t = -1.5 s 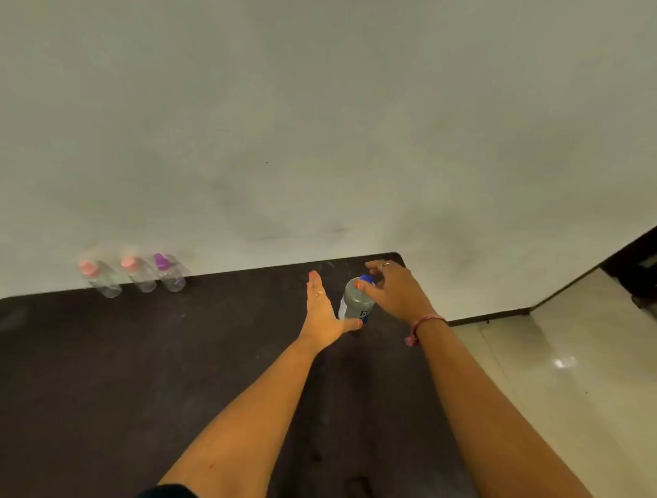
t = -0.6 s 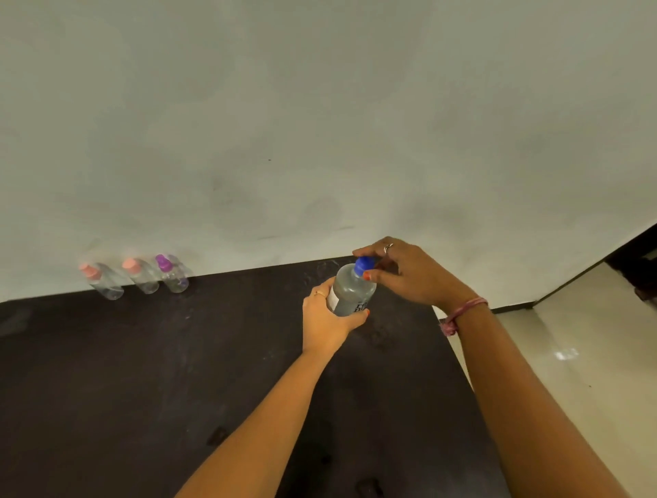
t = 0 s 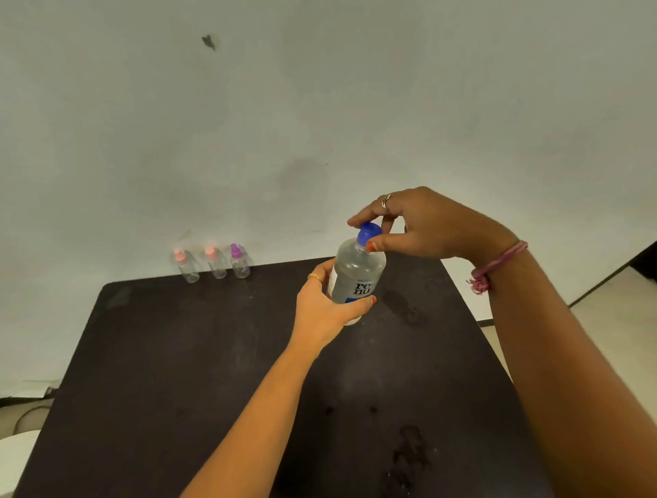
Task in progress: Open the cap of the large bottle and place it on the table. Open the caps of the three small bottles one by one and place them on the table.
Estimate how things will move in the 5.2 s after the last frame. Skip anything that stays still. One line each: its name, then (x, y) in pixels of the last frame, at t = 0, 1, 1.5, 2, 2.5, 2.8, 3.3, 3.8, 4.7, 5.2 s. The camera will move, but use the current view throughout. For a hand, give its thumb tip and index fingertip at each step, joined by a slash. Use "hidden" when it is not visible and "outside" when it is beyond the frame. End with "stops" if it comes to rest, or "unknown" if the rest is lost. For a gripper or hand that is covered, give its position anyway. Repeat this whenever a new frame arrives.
large clear bottle with blue and white label: (356, 277) (329, 320) (350, 321) (367, 356) (373, 372) (370, 371) (363, 374) stops
blue bottle cap: (370, 234) (342, 266) (368, 273) (427, 325) (407, 397) (402, 405) (402, 408) (395, 410) stops
purple spray cap with tube: (235, 251) (235, 251) (235, 251) (235, 251) (235, 251) (235, 251) (235, 251) (235, 251) (235, 251) (241, 264)
left hand: (372, 297)/(340, 260) (348, 340)/(312, 292) (366, 344)/(332, 298) (384, 378)/(354, 336) (385, 400)/(356, 357) (382, 398)/(353, 357) (366, 413)/(337, 353) (247, 378)/(225, 342) (186, 282)/(171, 260) (190, 292)/(176, 268)
right hand: (364, 243)/(347, 220) (316, 281)/(330, 249) (350, 287)/(349, 265) (417, 334)/(419, 311) (405, 409)/(407, 386) (401, 418)/(400, 393) (397, 420)/(402, 393) (288, 406)/(291, 380) (232, 254)/(228, 237) (235, 265)/(237, 260)

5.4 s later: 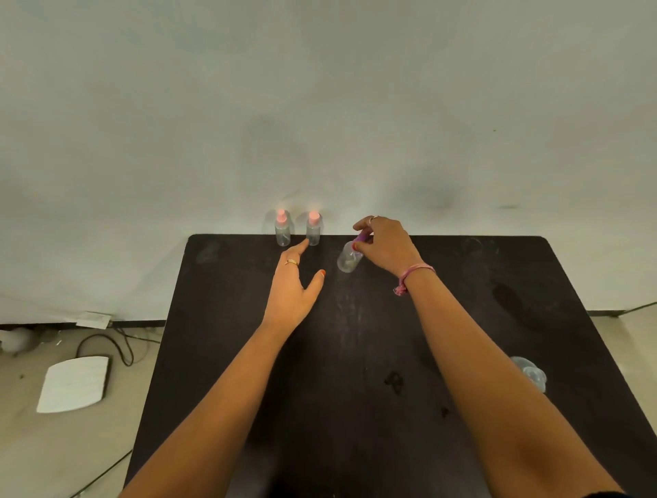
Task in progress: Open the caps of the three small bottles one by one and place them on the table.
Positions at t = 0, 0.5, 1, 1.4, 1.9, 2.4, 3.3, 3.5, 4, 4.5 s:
small clear bottle with purple print: (349, 258) (354, 280) (388, 301) (402, 312) (403, 317) (407, 320) (394, 333) (397, 349) (408, 378) (404, 383)
purple spray cap with tube: (362, 237) (380, 255) (441, 273) (462, 284) (458, 299) (461, 298) (562, 279) (496, 315) (443, 396) (434, 407)
left hand: (323, 270)/(305, 236) (373, 298)/(344, 258) (414, 338)/(380, 288) (432, 351)/(393, 298) (428, 355)/(393, 305) (429, 354)/(398, 305) (410, 359)/(384, 322) (412, 375)/(390, 341) (420, 399)/(400, 363) (411, 401)/(398, 371)
right hand: (356, 242)/(355, 228) (373, 259)/(370, 239) (421, 294)/(416, 290) (432, 311)/(440, 288) (441, 330)/(429, 267) (442, 320)/(430, 287) (520, 275)/(526, 266) (477, 319)/(487, 300) (440, 395)/(440, 391) (429, 405)/(433, 404)

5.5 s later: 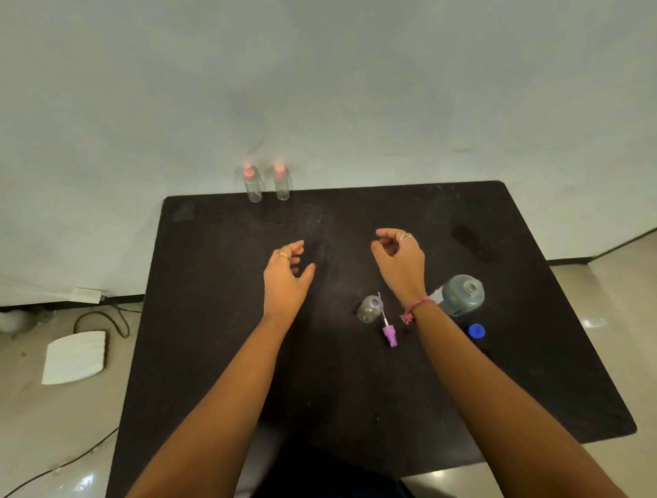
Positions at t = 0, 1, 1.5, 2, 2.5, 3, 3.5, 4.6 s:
small slim clear bottle: (282, 188) (276, 186) (282, 194) (271, 216) (293, 235) (297, 240) (303, 243) (303, 250)
pink bottle cap: (280, 169) (279, 175) (297, 177) (284, 184) (303, 200) (313, 204) (319, 208) (354, 195)
left hand: (312, 265)/(302, 242) (248, 214)/(232, 197) (261, 222)/(243, 204) (286, 227)/(266, 204) (306, 251)/(292, 231) (318, 255)/(294, 226) (322, 260)/(299, 228) (320, 269)/(298, 239)
right hand: (376, 243)/(377, 234) (282, 180)/(274, 164) (292, 176)/(294, 171) (280, 185)/(279, 183) (304, 206)/(289, 196) (308, 220)/(294, 194) (304, 218)/(305, 203) (340, 210)/(343, 180)

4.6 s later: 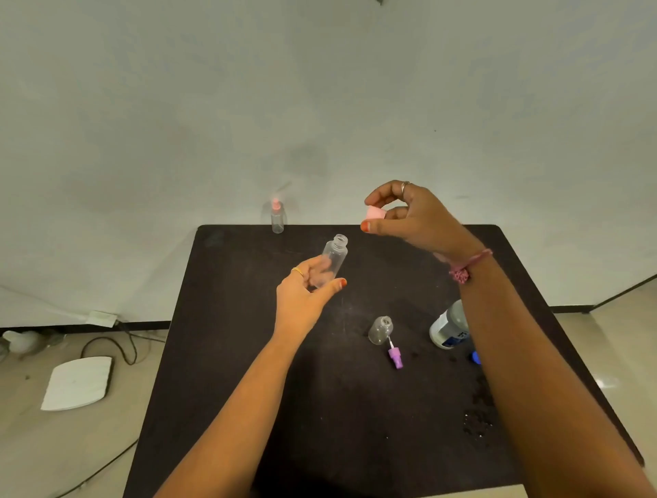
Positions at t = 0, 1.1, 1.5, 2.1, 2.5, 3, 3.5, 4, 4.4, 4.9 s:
small slim clear bottle: (328, 262) (333, 330) stops
pink bottle cap: (375, 215) (352, 361) stops
small slim clear bottle: (277, 222) (277, 222) (277, 222) (277, 222) (277, 222) (277, 222) (277, 230) (269, 243) (289, 252) (319, 268)
pink spray cap with tube: (276, 205) (276, 205) (276, 205) (276, 205) (276, 205) (276, 205) (283, 219) (286, 220) (304, 221) (343, 236)
left hand: (342, 279)/(323, 255) (339, 344)/(333, 325) (336, 347)/(332, 327) (313, 345)/(313, 316) (267, 281)/(263, 262) (246, 253)/(242, 236) (244, 264)/(238, 247) (275, 252)/(255, 226) (290, 263)/(274, 241) (330, 283)/(309, 259)
right hand: (363, 226)/(366, 204) (348, 365)/(353, 351) (351, 374)/(356, 350) (359, 328)/(361, 308) (309, 251)/(310, 237) (278, 209)/(273, 192) (283, 218)/(281, 213) (282, 218)/(280, 214) (295, 227)/(291, 223) (335, 246)/(330, 235)

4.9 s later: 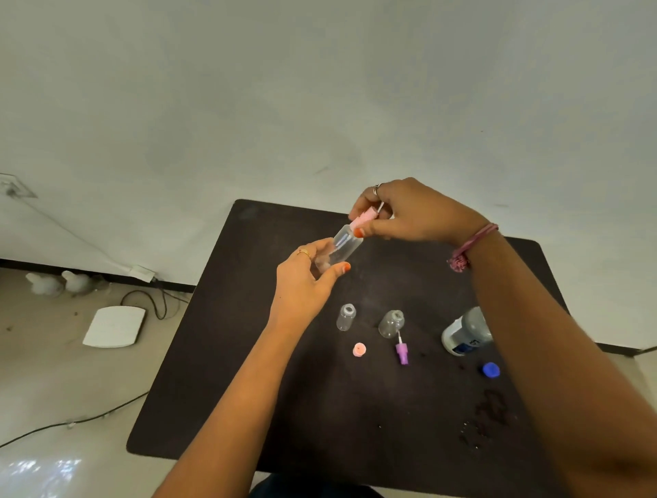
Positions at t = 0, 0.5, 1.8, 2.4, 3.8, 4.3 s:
small slim clear bottle: (339, 249) (359, 264) (297, 251) (280, 257) (291, 308) (289, 306)
pink spray cap with tube: (364, 219) (393, 234) (354, 194) (347, 191) (309, 326) (316, 326)
left hand: (345, 262)/(330, 238) (366, 280)/(345, 254) (296, 265)/(286, 242) (280, 269)/(273, 248) (287, 323)/(288, 298) (299, 310)/(293, 269)
right hand: (355, 226)/(352, 215) (376, 241)/(373, 223) (350, 204)/(345, 194) (342, 199)/(345, 187) (314, 327)/(323, 326) (340, 344)/(356, 341)

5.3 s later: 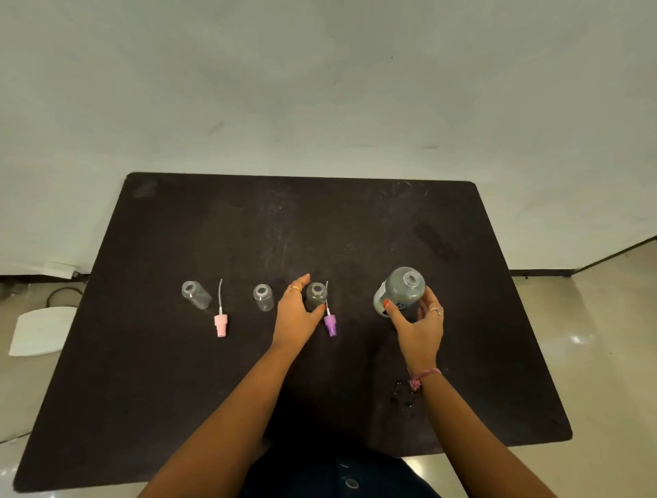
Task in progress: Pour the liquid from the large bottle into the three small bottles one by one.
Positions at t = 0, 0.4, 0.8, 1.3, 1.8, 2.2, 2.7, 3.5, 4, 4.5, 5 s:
large clear bottle with blue and white label: (399, 292) (404, 291) (419, 282) (473, 217) (527, 150) (549, 91) (564, 38) outside outside outside outside
small clear bottle with purple print: (316, 296) (317, 294) (333, 264) (375, 202) (422, 134) (449, 89) (452, 73) (449, 57) (452, 60) (459, 66) (462, 70)
left hand: (321, 307)/(307, 275) (324, 303)/(313, 277) (348, 272)/(335, 245) (391, 213)/(374, 173) (446, 151)/(411, 101) (475, 111)/(435, 52) (479, 95)/(438, 34) (480, 77)/(439, 13) (482, 81)/(437, 16) (486, 86)/(450, 20) (490, 92)/(453, 28)
right hand: (384, 304)/(420, 285) (381, 297)/(410, 277) (393, 285)/(422, 262) (435, 219)/(467, 185) (468, 164)/(525, 97) (488, 123)/(551, 23) (500, 94)/outside (514, 59)/outside (529, 56)/outside (535, 55)/outside (543, 54)/outside

